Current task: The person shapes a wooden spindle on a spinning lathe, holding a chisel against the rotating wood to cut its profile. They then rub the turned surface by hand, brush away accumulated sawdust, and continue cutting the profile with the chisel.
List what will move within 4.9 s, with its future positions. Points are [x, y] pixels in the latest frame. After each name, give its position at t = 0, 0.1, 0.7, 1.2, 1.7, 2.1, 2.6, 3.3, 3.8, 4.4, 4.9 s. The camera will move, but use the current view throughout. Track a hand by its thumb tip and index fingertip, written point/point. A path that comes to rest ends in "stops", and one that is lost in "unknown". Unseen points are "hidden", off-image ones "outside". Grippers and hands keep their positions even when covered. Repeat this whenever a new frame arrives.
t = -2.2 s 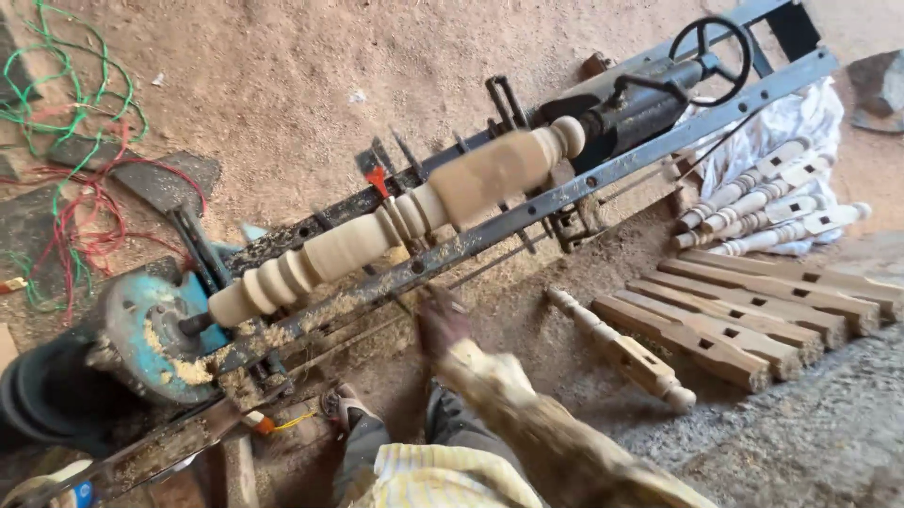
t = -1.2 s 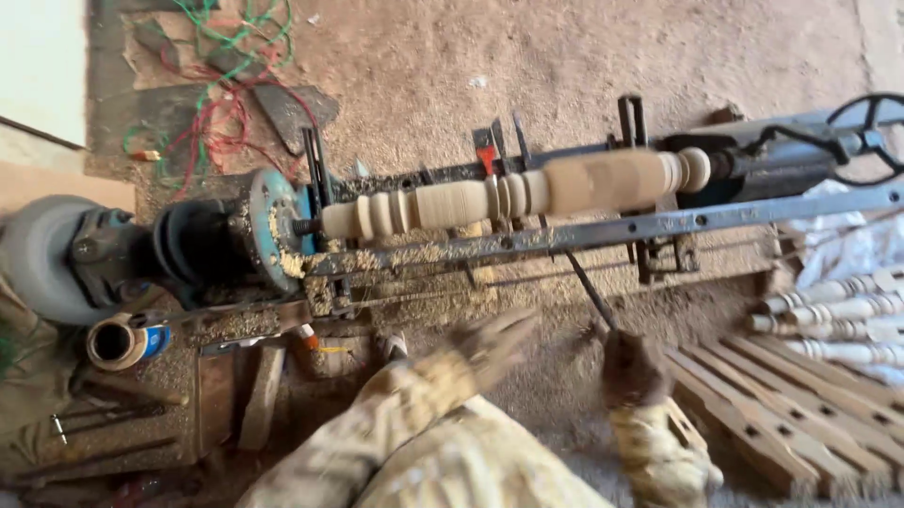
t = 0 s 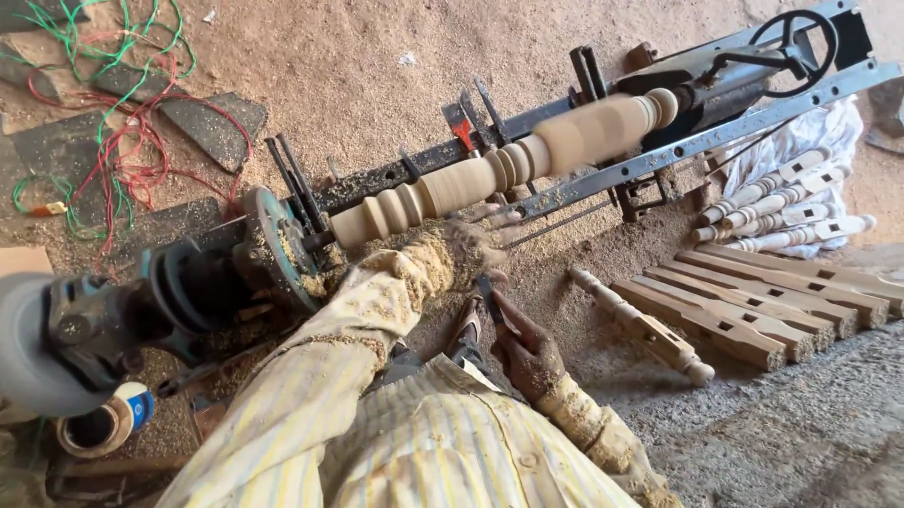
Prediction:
left hand: [503, 293]/[526, 244] [506, 291]/[529, 241] [480, 275]/[500, 217] [468, 318]/[488, 263] [462, 325]/[483, 271] [461, 319]/[478, 265] [460, 321]/[472, 268] [460, 320]/[474, 269] [500, 287]/[513, 239] [499, 278]/[507, 236] [493, 278]/[500, 240]
right hand: [500, 330]/[497, 295] [504, 329]/[498, 296] [523, 317]/[511, 287] [503, 329]/[497, 298] [485, 333]/[488, 299] [504, 330]/[500, 295] [514, 325]/[504, 294] [497, 336]/[491, 300] [474, 342]/[479, 308] [487, 339]/[488, 303] [505, 332]/[497, 297]

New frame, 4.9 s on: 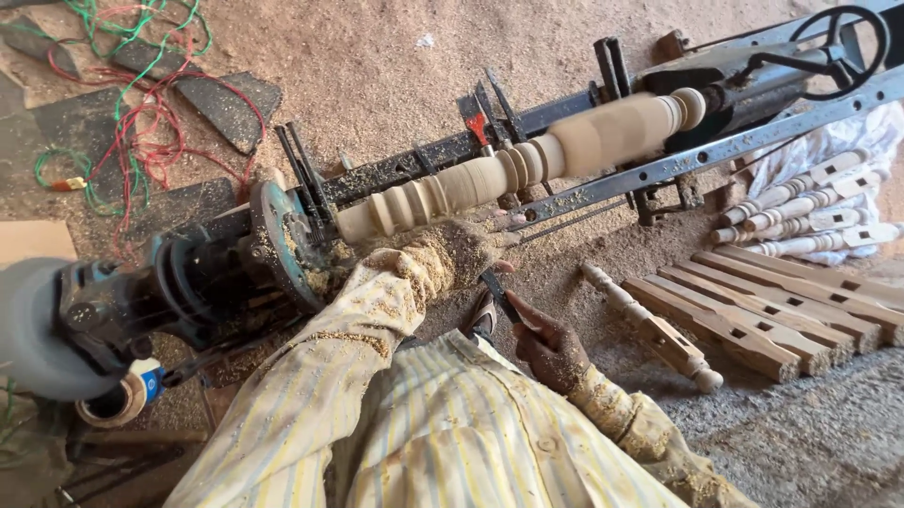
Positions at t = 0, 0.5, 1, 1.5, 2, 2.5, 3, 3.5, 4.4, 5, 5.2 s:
long dark flat steel chisel: [492, 284] [493, 278] [490, 283] [482, 284] [491, 279] [496, 277] [495, 276] [484, 284] [494, 281] [510, 275] [512, 272]
left hand: [505, 273]/[514, 234] [508, 272]/[516, 237] [511, 271]/[517, 231] [507, 270]/[521, 231] [507, 273]/[520, 233] [505, 268]/[514, 261] [509, 267]/[520, 227] [512, 269]/[525, 231] unknown
right hand: [516, 331]/[509, 295] [527, 318]/[514, 286] [511, 333]/[504, 298] [483, 335]/[489, 302] [492, 329]/[498, 296] [519, 324]/[513, 291] [519, 321]/[509, 288] [492, 335]/[495, 299] [512, 329]/[511, 294] [540, 322]/[530, 291] [548, 317]/[535, 288]

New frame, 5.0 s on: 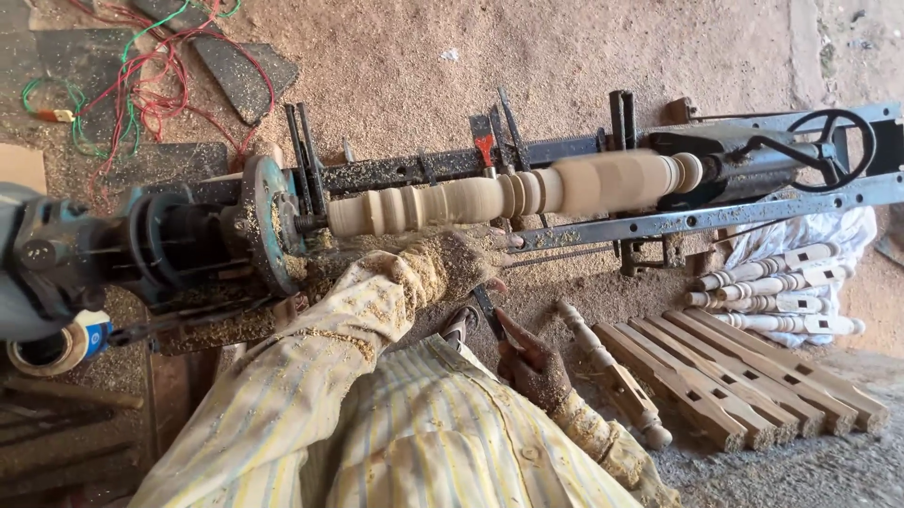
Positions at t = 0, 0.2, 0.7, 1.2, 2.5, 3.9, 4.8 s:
long dark flat steel chisel: [482, 296] [484, 293] [487, 293] [486, 292] [460, 304] [465, 295] [454, 302]
right hand: [501, 349]/[499, 316] [510, 345]/[504, 314] [514, 340]/[506, 310] [509, 335]/[497, 299] [469, 350]/[472, 317] [488, 344]/[483, 309] [458, 355]/[469, 316]

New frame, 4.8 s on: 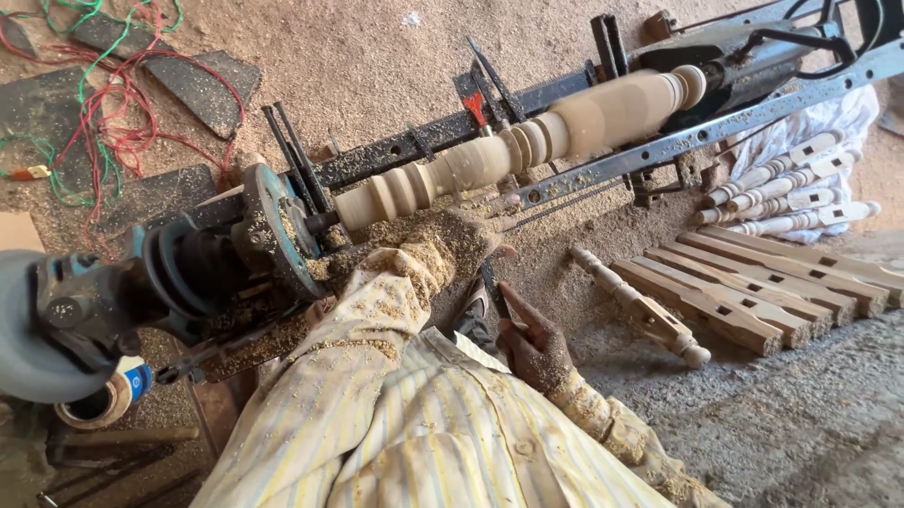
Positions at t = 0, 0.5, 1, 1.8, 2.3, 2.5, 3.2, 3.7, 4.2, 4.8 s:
long dark flat steel chisel: [487, 277] [477, 278] [475, 285] [496, 265] [501, 298] [508, 293] [502, 263] [509, 260] [522, 251] [517, 250]
thin pointed steel chisel: [504, 92] [504, 92] [504, 92] [504, 92] [507, 78] [513, 78] [556, 78] stops
right hand: [504, 326]/[504, 287] [478, 329]/[488, 294] [467, 324]/[481, 291] [518, 312]/[515, 279] [545, 185]/[548, 162] [547, 183]/[550, 170] [518, 298]/[518, 262] [532, 302]/[526, 268] [557, 286]/[540, 255] [557, 278]/[536, 248]

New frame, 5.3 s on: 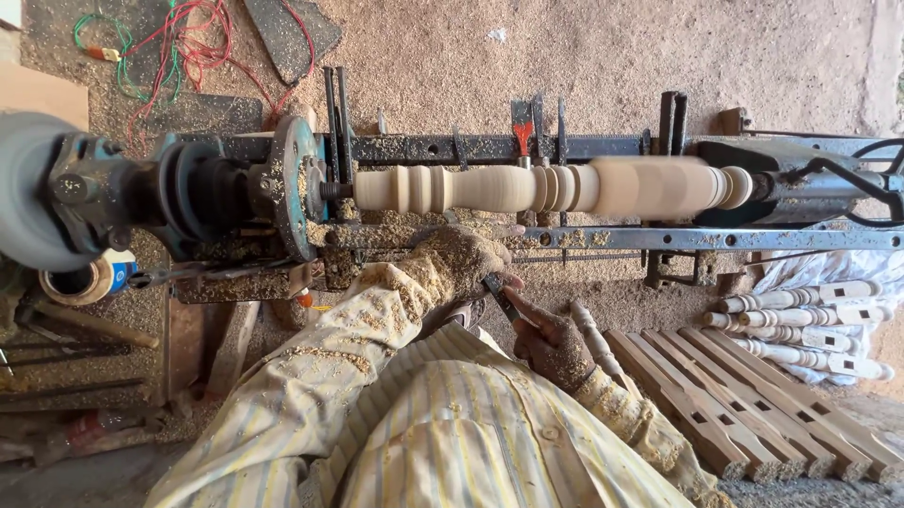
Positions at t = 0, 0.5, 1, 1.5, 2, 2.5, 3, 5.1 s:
long dark flat steel chisel: [493, 285] [492, 286] [491, 286] [495, 287] [492, 286] [494, 284] [495, 282] [474, 184]
wide chisel with red neck: [523, 134] [523, 134] [523, 134] [523, 134] [523, 134] [523, 134] [523, 134] [507, 144]
left hand: [489, 284]/[482, 267] [507, 284]/[499, 268] [514, 284]/[508, 265] [517, 286]/[511, 271] [513, 283]/[512, 272] [502, 281]/[504, 270] [460, 279]/[466, 261] [263, 390]/[268, 365]
right hand: [516, 329]/[509, 295] [515, 332]/[507, 295] [515, 330]/[509, 294] [519, 333]/[511, 296] [515, 329]/[509, 296] [513, 333]/[509, 297] [514, 328]/[509, 293] [487, 245]/[497, 238]

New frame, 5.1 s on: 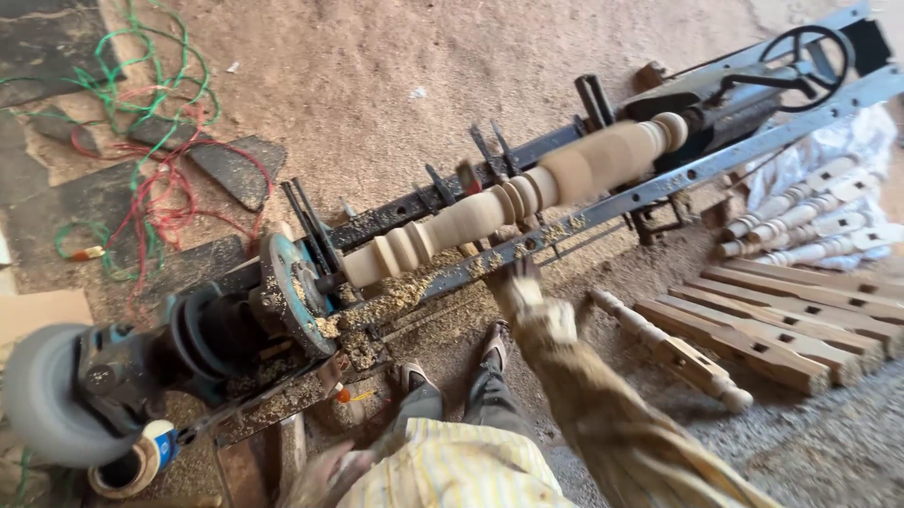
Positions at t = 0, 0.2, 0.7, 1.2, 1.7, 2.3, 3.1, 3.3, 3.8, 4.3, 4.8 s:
wide chisel with red neck: [473, 186] [517, 273] [592, 282] [598, 251] [603, 241] [603, 235] [593, 230] [589, 230] [591, 234] [590, 243] [592, 243]
left hand: [368, 507]/[360, 482] [422, 429]/[412, 408] [600, 317]/[588, 284] [594, 304]/[602, 249] [603, 277]/[605, 239] [605, 268]/[603, 233] [595, 257]/[587, 230] [597, 265]/[584, 232] [595, 255]/[597, 228] [590, 280]/[592, 237] [595, 274]/[582, 235]
right hand: [499, 278]/[504, 268] [539, 325]/[546, 314] [608, 367]/[601, 345] [642, 330]/[626, 291] [642, 316]/[627, 284] [651, 309]/[632, 276] [653, 296]/[634, 264] [649, 296]/[630, 265] [639, 310]/[622, 276] [634, 318]/[619, 284] [657, 304]/[635, 272]

